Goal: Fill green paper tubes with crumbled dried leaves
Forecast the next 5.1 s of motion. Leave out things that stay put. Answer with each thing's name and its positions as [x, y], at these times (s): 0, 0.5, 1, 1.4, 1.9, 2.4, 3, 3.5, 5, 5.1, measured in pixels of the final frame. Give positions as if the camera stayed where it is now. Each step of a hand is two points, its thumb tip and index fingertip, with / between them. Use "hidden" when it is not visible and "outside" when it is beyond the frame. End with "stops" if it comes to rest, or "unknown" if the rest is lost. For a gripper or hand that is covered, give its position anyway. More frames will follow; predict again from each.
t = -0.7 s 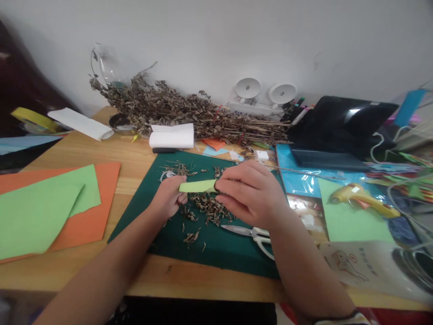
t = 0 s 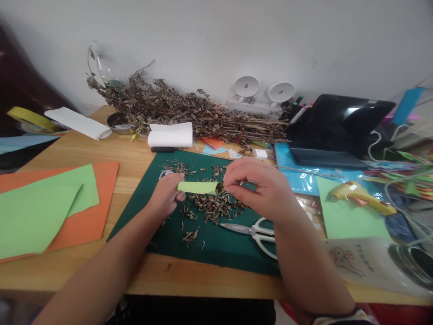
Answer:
green paper tube: [198, 188] [197, 186] [196, 184] [195, 184] [193, 183] [181, 176] [178, 176] [185, 176] [197, 183] [190, 177]
left hand: [186, 175]/[179, 185] [185, 174]/[177, 183] [186, 175]/[177, 182] [186, 175]/[178, 182] [185, 176]/[179, 180] [183, 174]/[175, 184] [182, 174]/[171, 185] [182, 174]/[174, 181] [173, 164]/[168, 173] [167, 160]/[161, 170]
right hand: [225, 186]/[226, 191] [225, 195]/[217, 192] [234, 197]/[221, 191] [238, 197]/[224, 191] [224, 198]/[212, 187] [266, 152]/[256, 146] [219, 192]/[216, 192] [224, 173]/[223, 174] [226, 173]/[224, 172] [227, 171]/[224, 168]

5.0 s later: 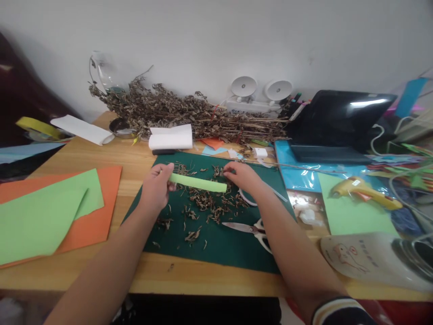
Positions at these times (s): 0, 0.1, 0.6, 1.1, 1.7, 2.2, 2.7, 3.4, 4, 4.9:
green paper tube: [198, 183] [191, 178] [187, 171] [188, 189] [237, 232] [234, 246] [244, 257] [239, 257] [236, 261] hidden
translucent hot glue stick: [279, 195] [279, 195] [279, 195] [279, 195] [279, 195] [279, 195] [279, 195] [279, 195] [279, 195] [253, 173]
left hand: [173, 165]/[169, 175] [168, 162]/[163, 172] [164, 161]/[161, 169] [159, 167]/[155, 172] [253, 236]/[238, 235] [260, 252]/[242, 256] [262, 282]/[259, 259] [250, 273]/[256, 247] [245, 262]/[250, 262] unknown
right hand: [226, 172]/[224, 172] [227, 171]/[224, 168] [226, 190]/[223, 183] [232, 179]/[234, 178] [264, 207]/[260, 204] [242, 208]/[241, 207] [233, 208]/[229, 207] [250, 258]/[245, 267] [248, 261]/[245, 274] [255, 175]/[258, 172]

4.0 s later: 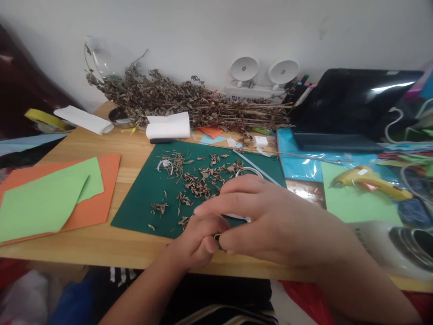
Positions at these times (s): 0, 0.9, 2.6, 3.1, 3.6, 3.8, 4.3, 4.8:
green paper tube: [217, 239] hidden hidden hidden [220, 229] [174, 194] [170, 190] hidden
translucent hot glue stick: [257, 168] [249, 160] hidden hidden [296, 137] [250, 159] [252, 157] [260, 170]
right hand: [226, 239]/[223, 251] [253, 163]/[256, 160] unknown

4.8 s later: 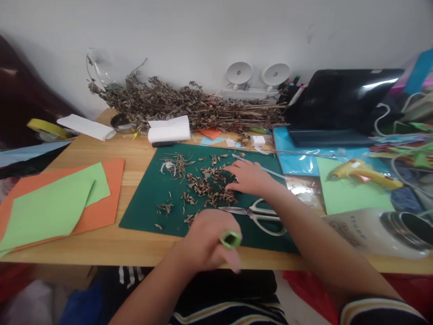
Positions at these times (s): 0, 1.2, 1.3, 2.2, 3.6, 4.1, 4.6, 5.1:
green paper tube: hidden hidden hidden [228, 237] [230, 226] [228, 230] [229, 242] [223, 240]
clump of crumbled dried leaves: hidden [234, 233] [233, 234] [228, 226] [228, 215] [226, 218] [228, 230] [223, 226]
right hand: [227, 187]/[224, 171] [243, 246]/[245, 253] [243, 243]/[246, 256] [241, 243]/[237, 247] [237, 276]/[230, 263] [226, 269]/[223, 256] [279, 267]/[277, 275] [233, 240]/[230, 252]

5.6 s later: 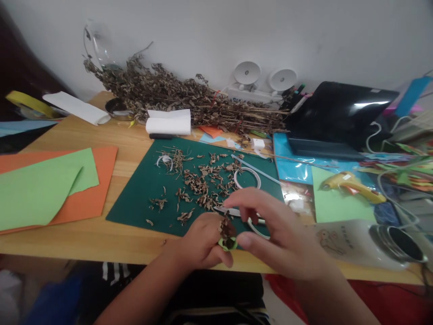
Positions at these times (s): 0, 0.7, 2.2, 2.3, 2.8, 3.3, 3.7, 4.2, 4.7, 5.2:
clump of crumbled dried leaves: [227, 231] [221, 235] [230, 241] [230, 240] [232, 241] [230, 240] [230, 238] [233, 242] hidden hidden
left hand: [234, 268]/[233, 246] [239, 270]/[237, 240] [240, 256]/[239, 240] [240, 258]/[242, 234] [242, 259]/[239, 240] [242, 262]/[236, 242] [241, 261]/[244, 232] [246, 262]/[240, 239] [236, 256]/[233, 241] [233, 256]/[231, 244]
right hand: [239, 236]/[228, 206] [237, 250]/[229, 261] [244, 249]/[239, 257] [248, 257]/[238, 257] [254, 257]/[242, 239] [240, 255]/[235, 239] [238, 287]/[235, 254] [284, 269]/[253, 238] [339, 188]/[288, 181] [228, 169]/[230, 163]

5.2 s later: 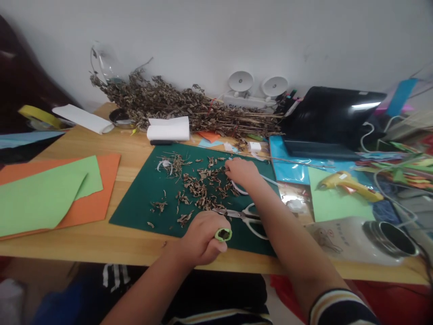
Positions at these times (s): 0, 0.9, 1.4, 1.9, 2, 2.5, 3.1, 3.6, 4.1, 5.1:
green paper tube: [223, 235] [219, 221] [216, 225] [215, 223] [216, 223] [216, 225] [218, 227] [219, 228] stops
pinch of crumbled dried leaves: hidden [218, 206] [215, 215] [215, 221] [216, 222] [217, 223] hidden hidden hidden hidden
left hand: [226, 250]/[228, 242] [220, 231]/[220, 232] [221, 233]/[221, 230] [221, 233]/[220, 231] [221, 233]/[221, 232] [224, 235]/[227, 228] [225, 236]/[229, 224] [224, 239]/[230, 226] [226, 239]/[230, 227] [226, 240]/[225, 234]
right hand: [226, 172]/[228, 166] [219, 208]/[220, 203] [221, 222]/[216, 225] [223, 224]/[220, 225] [223, 223]/[216, 225] [227, 234]/[230, 240] [225, 220]/[219, 232] [226, 231]/[234, 235] [229, 242]/[230, 240] [219, 187]/[215, 172]

